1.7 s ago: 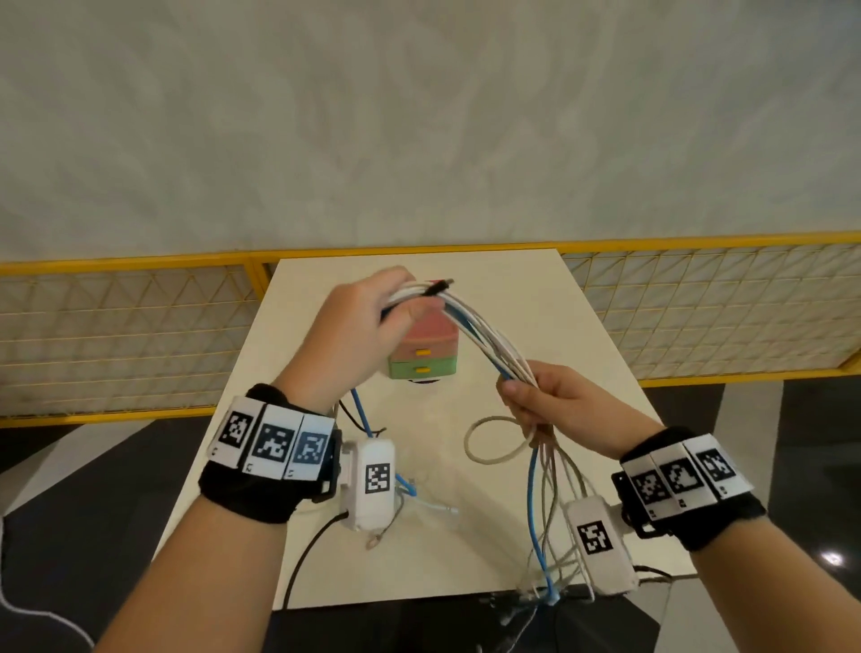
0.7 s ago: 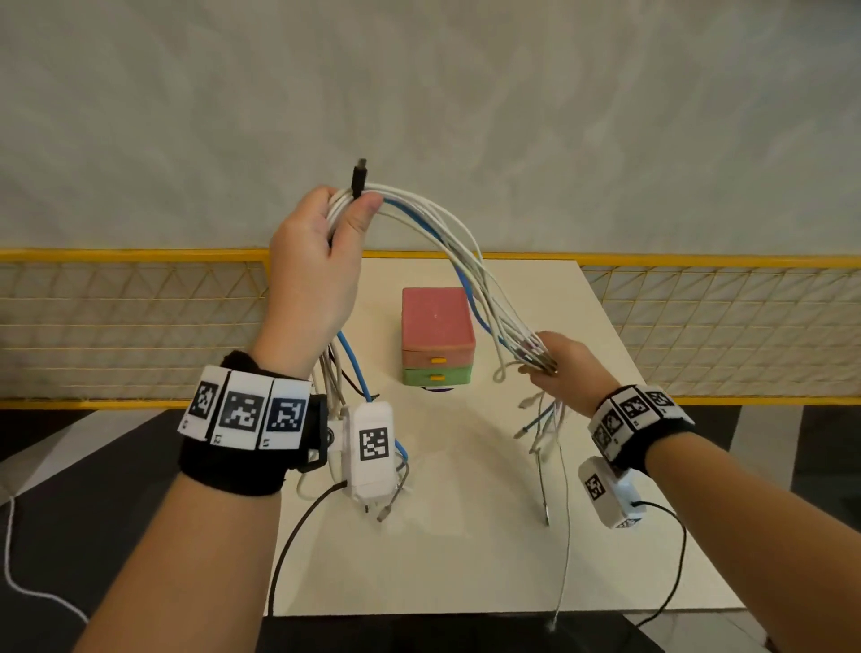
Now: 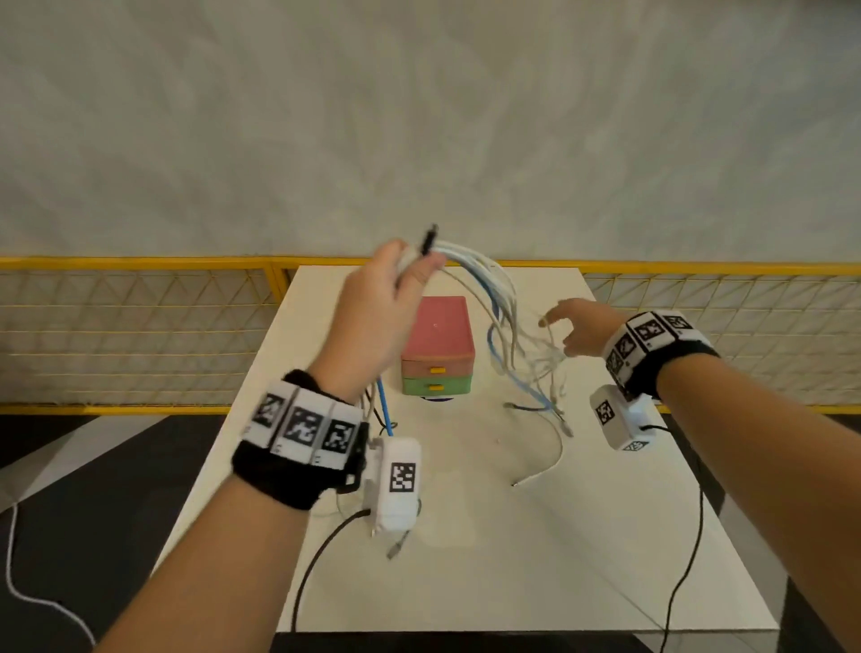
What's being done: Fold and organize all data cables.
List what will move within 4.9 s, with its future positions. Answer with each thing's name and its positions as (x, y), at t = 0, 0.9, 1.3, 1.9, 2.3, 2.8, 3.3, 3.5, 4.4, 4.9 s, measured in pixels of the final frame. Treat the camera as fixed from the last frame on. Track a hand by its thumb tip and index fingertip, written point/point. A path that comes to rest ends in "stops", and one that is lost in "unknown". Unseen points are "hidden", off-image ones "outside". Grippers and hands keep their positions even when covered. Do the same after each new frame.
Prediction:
bundle of white, blue and black data cables: (465, 259) (539, 339) (581, 353) (528, 427) (535, 415) (537, 452) (535, 455) (534, 451) (529, 440) (527, 443)
left hand: (438, 252)/(415, 281) (469, 387)/(464, 407) (504, 356)/(499, 366) (493, 367)/(494, 356) (470, 371)/(459, 387) (489, 387)/(480, 386) (491, 372)/(493, 339) (512, 352)/(520, 317) (494, 256)/(537, 265) (537, 301)/(542, 332)
right hand: (566, 350)/(541, 314) (563, 335)/(553, 324) (511, 359)/(489, 340) (497, 372)/(482, 351) (523, 360)/(524, 353) (502, 369)/(488, 361) (504, 371)/(497, 379) (498, 374)/(491, 390) (494, 356)/(484, 371) (481, 358)/(481, 364)

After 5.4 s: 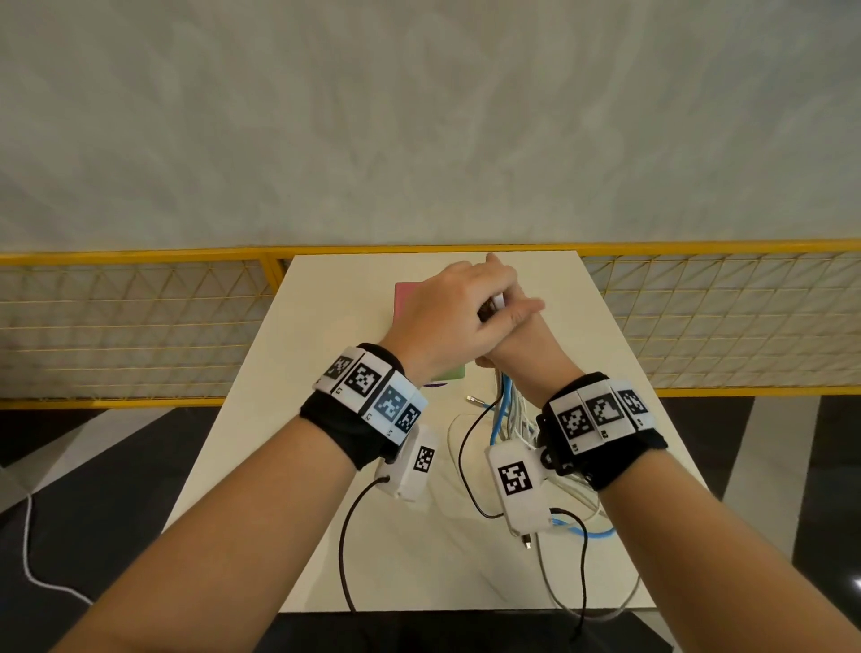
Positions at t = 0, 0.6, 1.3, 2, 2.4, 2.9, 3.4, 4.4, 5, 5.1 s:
bundle of white, blue and black data cables: (509, 411) (534, 409) (524, 386) (471, 336) (474, 334) (448, 312) (463, 360) (467, 280) (445, 263) (446, 264)
left hand: (534, 300)/(501, 309) (529, 360)/(530, 282) (449, 260)/(438, 282) (491, 281)/(490, 313) (493, 281)/(516, 305) (401, 217)/(424, 244) (471, 300)/(461, 321) (456, 290)/(435, 306) (430, 266)/(412, 293) (435, 263)/(419, 293)
right hand: (458, 317)/(467, 295) (467, 332)/(466, 343) (501, 313)/(507, 346) (455, 357)/(444, 320) (449, 351)/(446, 329) (451, 346)/(451, 310) (497, 329)/(490, 319) (466, 321)/(491, 234) (464, 296)/(458, 300) (469, 290)/(465, 305)

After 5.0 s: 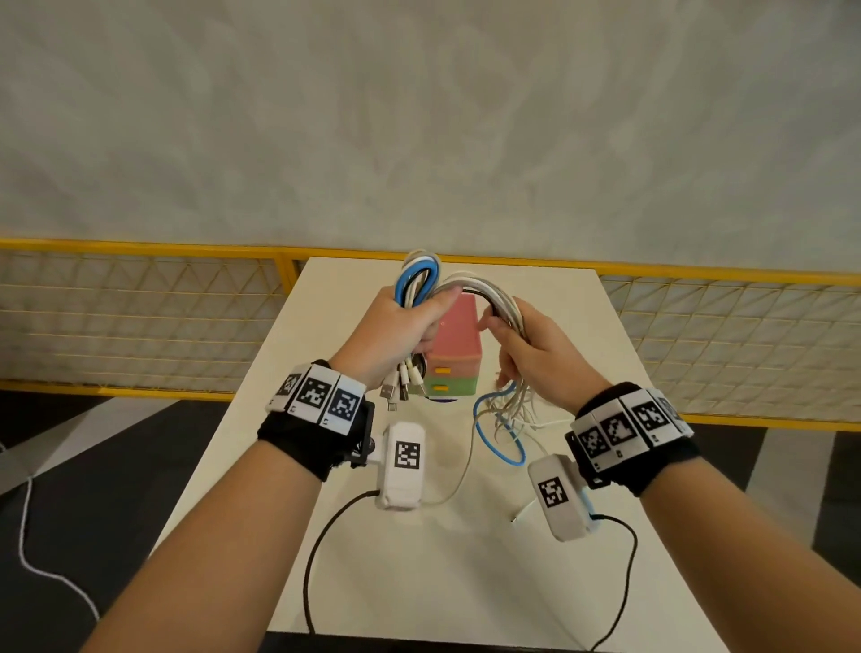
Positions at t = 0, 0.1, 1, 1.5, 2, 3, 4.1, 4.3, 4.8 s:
bundle of white, blue and black data cables: (471, 284) (471, 284) (463, 346) (467, 339) (429, 344) (452, 354) (429, 339) (447, 352) (419, 312)
left hand: (455, 287)/(435, 314) (460, 283)/(442, 314) (485, 344)/(470, 356) (484, 346)/(490, 316) (462, 307)/(456, 320) (492, 340)/(475, 345) (468, 301)/(448, 334) (503, 307)/(469, 316) (438, 275)/(437, 289)
right hand: (488, 319)/(481, 322) (493, 312)/(489, 328) (468, 325)/(469, 355) (474, 317)/(468, 342) (491, 318)/(491, 279) (494, 335)/(482, 317) (497, 305)/(484, 332) (469, 336)/(464, 335) (462, 389)/(460, 327)

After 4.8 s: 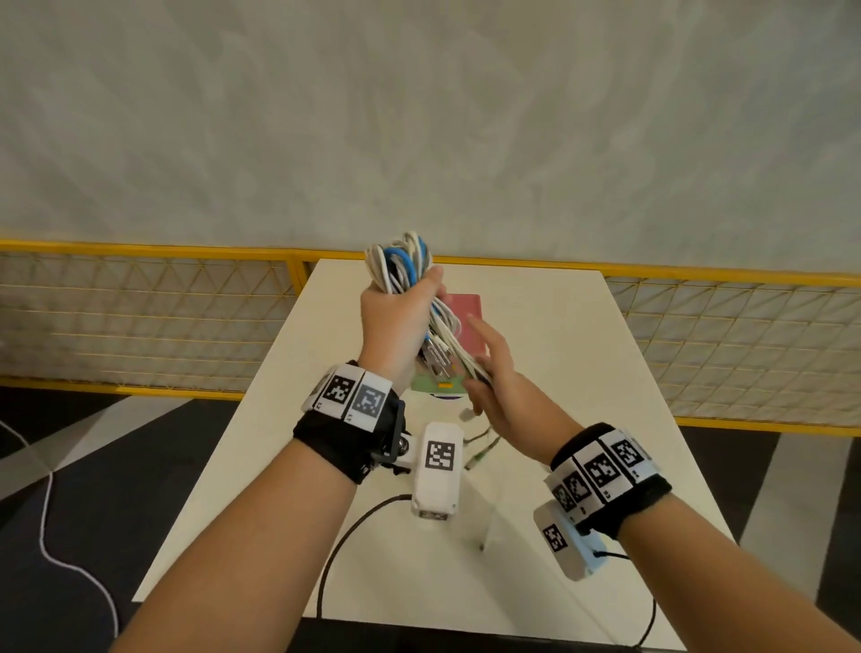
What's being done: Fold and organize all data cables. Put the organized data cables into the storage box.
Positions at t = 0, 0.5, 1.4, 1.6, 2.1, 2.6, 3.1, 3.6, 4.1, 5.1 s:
bundle of white, blue and black data cables: (422, 307) (426, 302) (460, 370) (460, 375) (447, 369) (463, 366) (468, 354) (410, 317) (422, 366) (432, 336)
left hand: (440, 271)/(440, 285) (460, 263)/(448, 274) (506, 380)/(495, 354) (499, 382)/(495, 359) (479, 356)/(476, 352) (506, 352)/(491, 324) (500, 358)/(496, 323) (438, 299)/(426, 295) (452, 355)/(445, 330) (428, 353)/(425, 332)
right hand: (463, 380)/(461, 321) (436, 388)/(438, 397) (476, 355)/(480, 347) (473, 362)/(481, 271) (499, 342)/(496, 357) (493, 330)/(451, 331) (487, 338)/(450, 321) (475, 385)/(457, 395) (451, 362)/(453, 330) (474, 407)/(489, 395)

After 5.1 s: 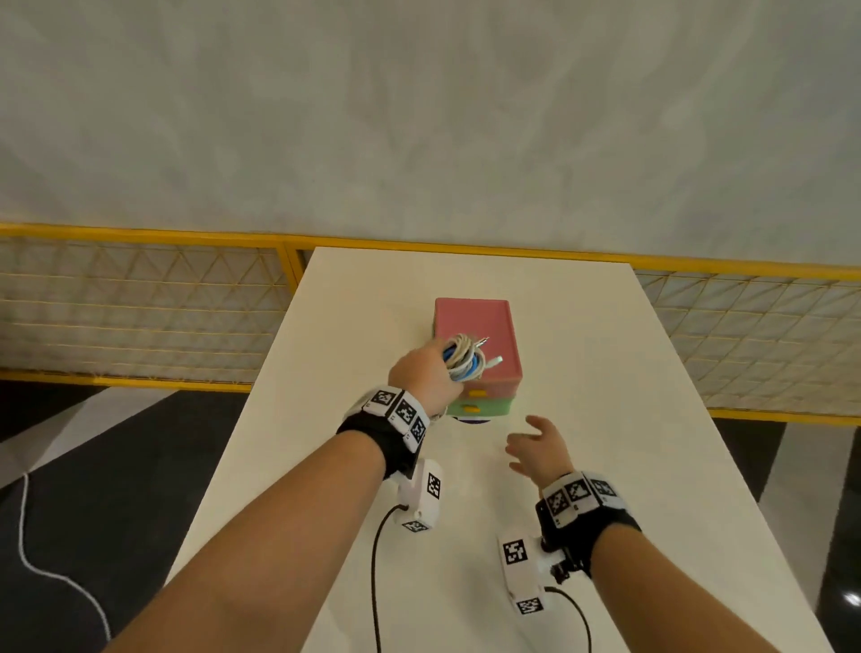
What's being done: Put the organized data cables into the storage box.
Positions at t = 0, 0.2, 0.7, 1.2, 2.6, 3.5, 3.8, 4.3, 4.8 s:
bundle of white, blue and black data cables: (463, 361) (468, 370) (462, 373) (478, 432) (489, 407) (484, 413) (484, 424) (486, 429) (492, 429)
green drawer with yellow handle: (478, 407) (478, 408) (472, 423) (484, 448) (483, 462) stops
left hand: (460, 383)/(454, 354) (460, 388)/(456, 360) (459, 394)/(458, 360) (460, 434)/(463, 419) (477, 418)/(473, 422) (486, 437)/(457, 409) (497, 448)/(468, 404) (489, 465)/(492, 444) (482, 462)/(492, 450)
right hand: (510, 441)/(524, 422) (486, 410)/(506, 399) (496, 423)/(506, 430) (508, 461)/(516, 421) (487, 457)/(490, 404) (508, 464)/(490, 409) (518, 468)/(494, 419) (513, 460)/(491, 431) (487, 469)/(489, 438)

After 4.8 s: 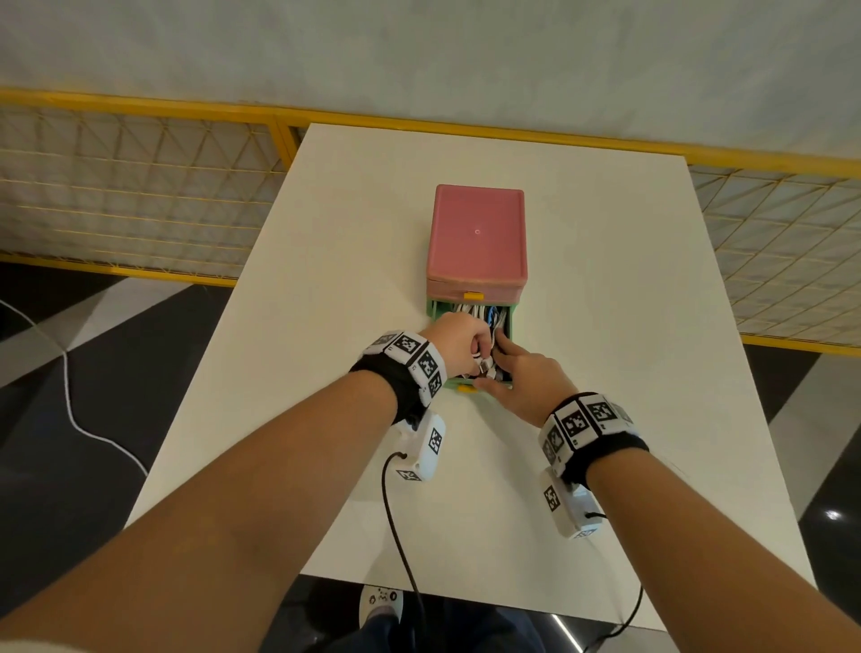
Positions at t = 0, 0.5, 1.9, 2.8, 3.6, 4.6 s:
bundle of white, blue and black data cables: (486, 337) (485, 334) (485, 334) (475, 333) (464, 321) (469, 319)
green drawer with yellow handle: (470, 377) (470, 377) (470, 377) (470, 377) (463, 342) (461, 335)
left hand: (471, 370)/(483, 359) (486, 363)/(481, 355) (480, 362)/(479, 353) (447, 348)/(465, 346) (434, 285)/(469, 249) (440, 290)/(468, 249)
right hand: (476, 378)/(483, 346) (489, 370)/(480, 351) (495, 403)/(486, 387) (495, 387)/(464, 333) (488, 348)/(482, 332) (482, 347)/(470, 312)

